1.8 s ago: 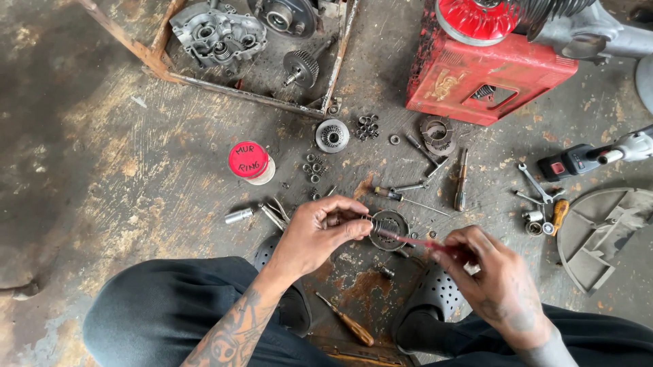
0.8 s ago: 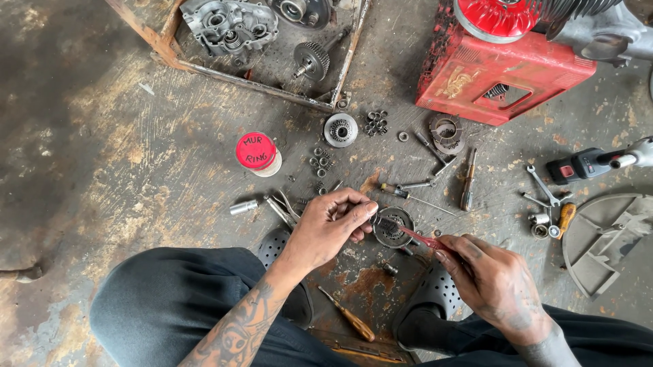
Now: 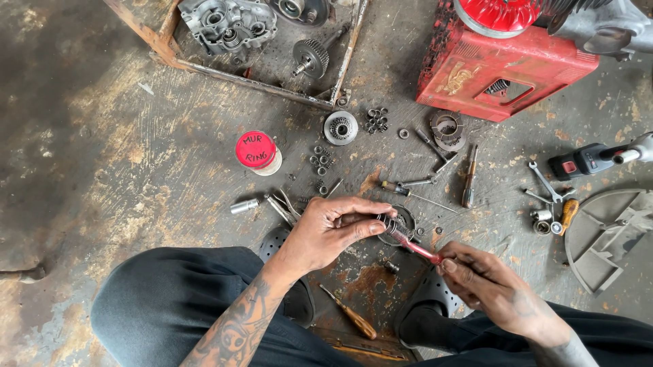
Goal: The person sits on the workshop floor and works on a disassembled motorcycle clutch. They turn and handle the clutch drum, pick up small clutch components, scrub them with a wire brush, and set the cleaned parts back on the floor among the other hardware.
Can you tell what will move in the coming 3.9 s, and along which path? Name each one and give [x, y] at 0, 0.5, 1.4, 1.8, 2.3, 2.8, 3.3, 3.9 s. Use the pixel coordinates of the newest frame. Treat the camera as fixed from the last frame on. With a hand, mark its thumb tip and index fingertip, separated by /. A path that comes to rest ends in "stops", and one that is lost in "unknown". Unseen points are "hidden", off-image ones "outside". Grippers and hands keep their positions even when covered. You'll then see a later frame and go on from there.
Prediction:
red-handled brush: [420, 251] [425, 240] [426, 243] [427, 243] [433, 243] [420, 253] [424, 247] [421, 256]
left hand: [378, 231]/[389, 207] [377, 218]/[381, 196] [377, 222]/[384, 184] [378, 220]/[385, 186] [377, 234]/[389, 196] [379, 219]/[398, 201] [381, 222]/[401, 198] [387, 232]/[411, 223]
right hand: [450, 266]/[440, 271] [438, 258]/[444, 243] [437, 265]/[441, 255] [438, 264]/[444, 255] [443, 262]/[454, 252] [434, 264]/[422, 276] [430, 266]/[436, 256] [439, 260]/[437, 279]

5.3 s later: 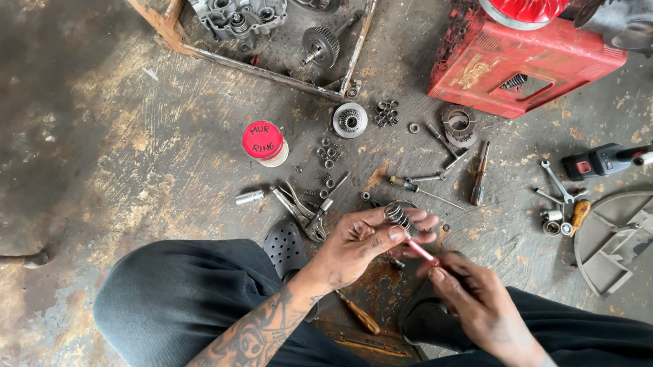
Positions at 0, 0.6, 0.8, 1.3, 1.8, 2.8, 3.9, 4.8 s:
red-handled brush: [426, 256] [428, 255] [421, 264] [428, 256] [429, 259] [419, 271] [429, 252] [427, 258]
small steel coil spring: [398, 216] [392, 223] [395, 225] [394, 226] [393, 227] [393, 230] [399, 220] [400, 225]
left hand: [400, 236]/[421, 213] [400, 239]/[420, 222] [402, 243]/[425, 225] [405, 243]/[427, 218] [403, 244]/[429, 226] [407, 252]/[438, 244] [403, 239]/[422, 225] [401, 243]/[422, 229]
right hand: [435, 275]/[420, 280] [431, 275]/[427, 253] [434, 280]/[413, 295] [432, 277]/[430, 256] [433, 277]/[429, 263] [432, 285]/[411, 303] [432, 272]/[427, 256] [434, 279]/[420, 279]

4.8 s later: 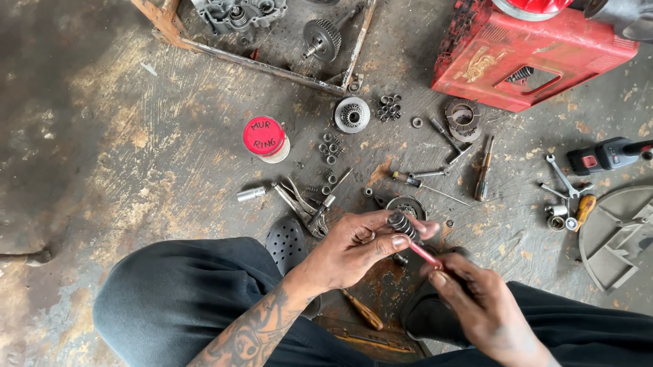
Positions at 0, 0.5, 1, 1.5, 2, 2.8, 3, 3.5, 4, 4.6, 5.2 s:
red-handled brush: [428, 258] [425, 273] [424, 263] [434, 253] [426, 262] [421, 268] [423, 258] [424, 255] [417, 263] [419, 247] [416, 248]
left hand: [403, 244]/[424, 230] [402, 253]/[425, 246] [403, 243]/[429, 221] [399, 237]/[419, 216] [406, 244]/[423, 232] [406, 256]/[423, 243] [408, 250]/[417, 225] [409, 249]/[418, 229] [406, 251]/[425, 241] [402, 236]/[415, 227] [405, 241]/[420, 229]
right hand: [435, 279]/[421, 279] [443, 287]/[426, 309] [428, 279]/[413, 281] [438, 271]/[437, 249] [432, 279]/[415, 281] [432, 280]/[412, 294] [425, 274]/[411, 262] [426, 273]/[416, 256] [431, 275]/[409, 294] [426, 259]/[404, 267] [420, 259]/[403, 267]

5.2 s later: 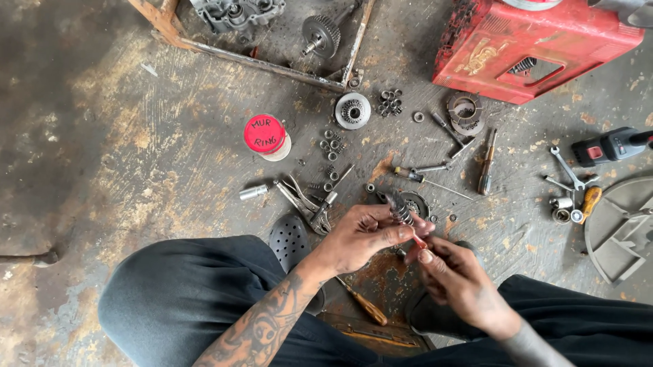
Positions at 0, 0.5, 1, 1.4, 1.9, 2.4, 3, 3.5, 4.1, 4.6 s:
red-handled brush: [420, 243] [420, 233] [420, 236] [416, 225] [415, 224] [407, 221] [401, 209] stops
small steel coil spring: [403, 213] [403, 205] [406, 208] [390, 195] [391, 193] [388, 196] [373, 187] [376, 191] [376, 192] [384, 202]
left hand: [407, 236]/[422, 223] [404, 221]/[397, 223] [404, 225]/[412, 215] [393, 208]/[400, 197] [392, 208]/[399, 203] [388, 208]/[395, 202] [385, 196]/[387, 194] [380, 198]/[384, 198] [383, 200]/[384, 202] [393, 209]/[394, 208]
right hand: [424, 253]/[407, 262] [423, 255]/[426, 234] [431, 248]/[430, 272] [423, 248]/[434, 234] [431, 240]/[419, 248] [438, 229]/[420, 243] [421, 231]/[426, 228] [421, 245]/[428, 229] [425, 239]/[430, 228] [423, 229]/[416, 236]

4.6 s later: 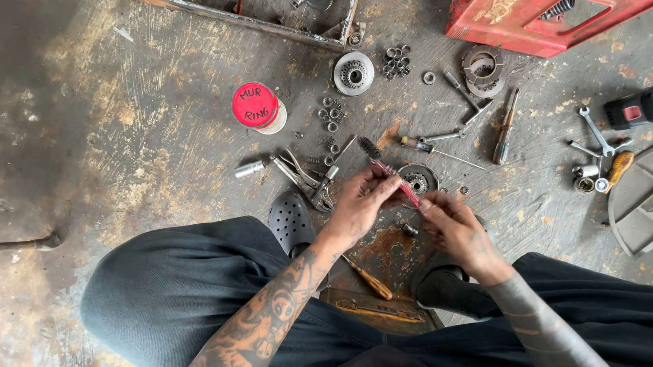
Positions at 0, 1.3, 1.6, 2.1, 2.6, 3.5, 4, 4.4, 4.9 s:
red-handled brush: [401, 185] [515, 157] [504, 182] [450, 206] [458, 212] [467, 220] [456, 209] [451, 207] [448, 203]
small steel coil spring: [383, 174] [334, 185] [171, 151] [274, 163] [294, 153] [288, 147] [285, 146] [286, 152] [286, 152]
small steel coil spring: [314, 160] [314, 160] [314, 160] [314, 160] [314, 160] [314, 160] [314, 160] [309, 170] [300, 173]
left hand: [393, 182]/[393, 180] [334, 197]/[327, 184] [184, 167]/[166, 169] [280, 174]/[279, 163] [296, 158]/[292, 149] [288, 152]/[286, 144] [286, 153]/[280, 144] [308, 182]/[308, 165] [305, 180]/[303, 167]
right hand: [425, 203]/[417, 209] [530, 146]/[526, 145] [508, 174]/[501, 173] [447, 203]/[447, 201] [458, 214]/[451, 210] [452, 229]/[455, 230] [444, 220]/[447, 222] [440, 218]/[443, 217] [436, 211]/[440, 210]

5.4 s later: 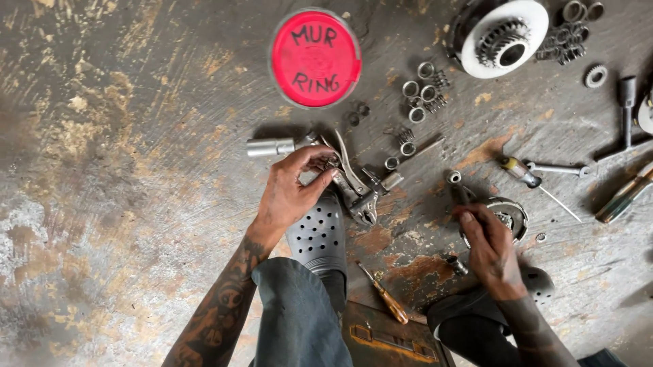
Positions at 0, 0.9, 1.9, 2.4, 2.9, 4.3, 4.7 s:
red-handled brush: [470, 216] [378, 254] [439, 211] [445, 216] [477, 165] [531, 174] [531, 174]
small steel coil spring: [329, 163] [344, 224] [314, 149] [346, 118] [344, 116] [401, 154] [401, 154]
round clutch drum with centre gear: [498, 223] [498, 223] [498, 223] [498, 223] [498, 223] [492, 246] [509, 265]
left hand: [333, 173]/[335, 151] [346, 237]/[352, 218] [324, 156]/[322, 140] [341, 126]/[340, 114] [340, 127]/[338, 108] [345, 184]/[355, 168] [184, 195]/[169, 180]
right hand: [466, 217]/[454, 214] [400, 256]/[389, 250] [448, 213]/[437, 214] [441, 217]/[432, 215] [462, 169]/[465, 163] [483, 249]/[507, 241] [499, 272]/[527, 258]

